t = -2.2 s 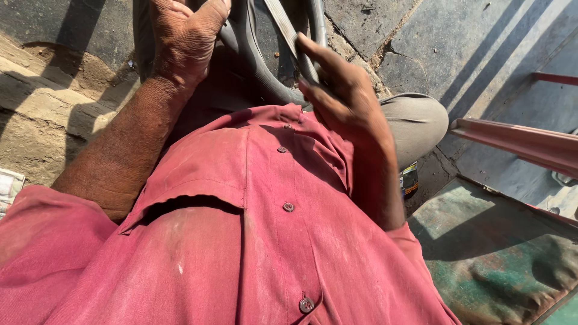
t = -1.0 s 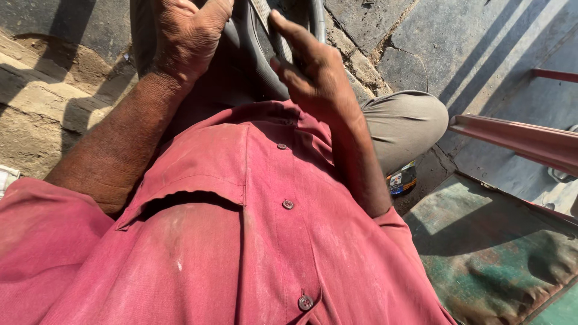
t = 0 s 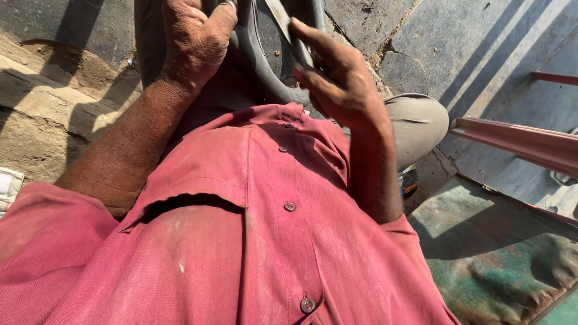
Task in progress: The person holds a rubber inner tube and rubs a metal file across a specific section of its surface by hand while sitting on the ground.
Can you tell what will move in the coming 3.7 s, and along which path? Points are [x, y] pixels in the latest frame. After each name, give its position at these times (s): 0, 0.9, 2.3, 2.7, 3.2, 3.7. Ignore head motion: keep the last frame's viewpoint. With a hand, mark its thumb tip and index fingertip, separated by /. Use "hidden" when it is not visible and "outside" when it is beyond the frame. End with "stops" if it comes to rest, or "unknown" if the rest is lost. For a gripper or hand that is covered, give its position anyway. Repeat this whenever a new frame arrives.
flat metal file: [278, 14] [289, 20] [298, 36] [301, 24] [304, 34] [296, 45]
left hand: [232, 4]/[223, 22] [231, 4]/[228, 8] [245, 2]/[235, 23] [241, 4]/[236, 20] [239, 3]/[232, 18] outside/[236, 22]
right hand: [300, 74]/[297, 27] [301, 80]/[306, 32] [311, 102]/[312, 55] [314, 85]/[318, 38] [317, 99]/[320, 53] [318, 106]/[318, 60]

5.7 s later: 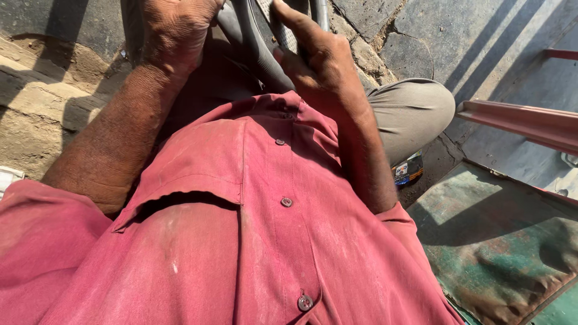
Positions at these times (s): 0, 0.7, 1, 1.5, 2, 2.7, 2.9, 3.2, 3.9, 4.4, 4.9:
gray rubber inner tube: [246, 25] [243, 24] [226, 12] [231, 12] [231, 13] [234, 14] [232, 20] [227, 27] [232, 26] [236, 26] [239, 23]
flat metal file: [266, 7] [268, 16] outside [270, 26] [265, 28] outside [260, 23] outside [274, 10] [268, 12] [286, 18]
left hand: outside outside outside outside outside outside outside/[197, 4] outside/[197, 4] outside outside outside/[211, 3]
right hand: [286, 64]/[288, 13] [291, 87]/[292, 37] [301, 88]/[297, 38] [295, 103]/[294, 54] [294, 107]/[294, 61] [280, 65]/[279, 15] [298, 103]/[295, 58] [297, 61]/[301, 21] [291, 74]/[296, 24] [297, 90]/[297, 39] [312, 100]/[311, 50]

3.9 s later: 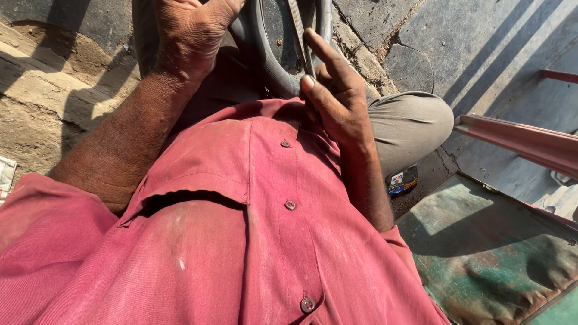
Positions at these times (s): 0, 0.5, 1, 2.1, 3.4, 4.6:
flat metal file: [297, 22] [292, 25] [310, 31] [302, 23] [275, 13] [289, 24]
left hand: outside/[237, 7] outside/[228, 4] outside/[231, 8] outside outside/[226, 6] outside/[214, 18]
right hand: [309, 87]/[317, 37] [314, 104]/[319, 54] [329, 115]/[331, 65] [315, 85]/[320, 40] [289, 73]/[294, 22] [313, 97]/[314, 52]

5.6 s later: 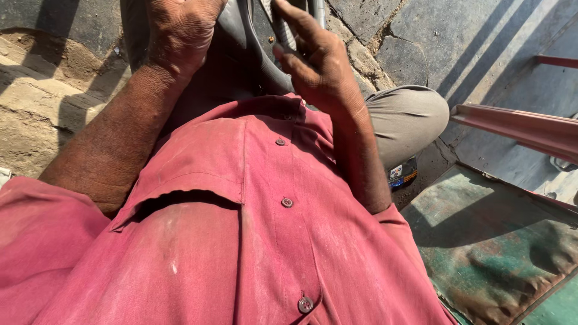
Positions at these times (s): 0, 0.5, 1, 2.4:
gray rubber inner tube: [244, 29] [243, 28] [243, 28] [322, 2]
flat metal file: [271, 11] [272, 10] [277, 12] outside
left hand: outside/[219, 7] outside outside outside
right hand: [282, 57]/[281, 4] [286, 63]/[288, 13] [298, 79]/[300, 27] outside

